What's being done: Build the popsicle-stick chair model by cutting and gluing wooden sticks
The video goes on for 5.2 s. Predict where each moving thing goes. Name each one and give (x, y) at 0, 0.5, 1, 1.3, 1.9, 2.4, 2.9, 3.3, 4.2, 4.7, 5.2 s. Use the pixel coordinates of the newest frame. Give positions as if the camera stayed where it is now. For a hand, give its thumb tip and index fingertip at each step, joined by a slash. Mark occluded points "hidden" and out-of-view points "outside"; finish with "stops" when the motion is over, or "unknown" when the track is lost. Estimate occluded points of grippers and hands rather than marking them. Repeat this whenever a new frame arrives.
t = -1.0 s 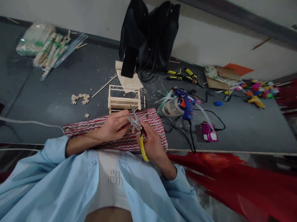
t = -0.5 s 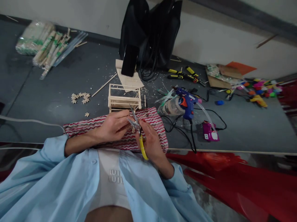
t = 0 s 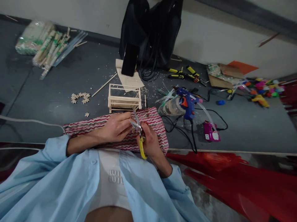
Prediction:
short wooden stick: (132, 121) (133, 124) (132, 128) (131, 129) (132, 126) (134, 121) (129, 120) (128, 119) stops
left hand: (132, 125)/(134, 128) (131, 124)/(136, 128) (134, 126)/(137, 129) (134, 129)/(137, 131) (136, 131)/(135, 133) (133, 122)/(135, 124) (132, 122)/(134, 122) (131, 122)/(133, 121) (130, 123)/(131, 123) (131, 123)/(131, 125) (131, 121)/(129, 126)
right hand: (140, 135)/(136, 126) (140, 136)/(136, 123) (140, 137)/(135, 124) (139, 137)/(135, 128) (140, 138)/(136, 127) (142, 134)/(139, 122) (140, 133)/(137, 119) (140, 133)/(136, 120) (139, 133)/(135, 120) (140, 134)/(136, 121) (140, 132)/(136, 118)

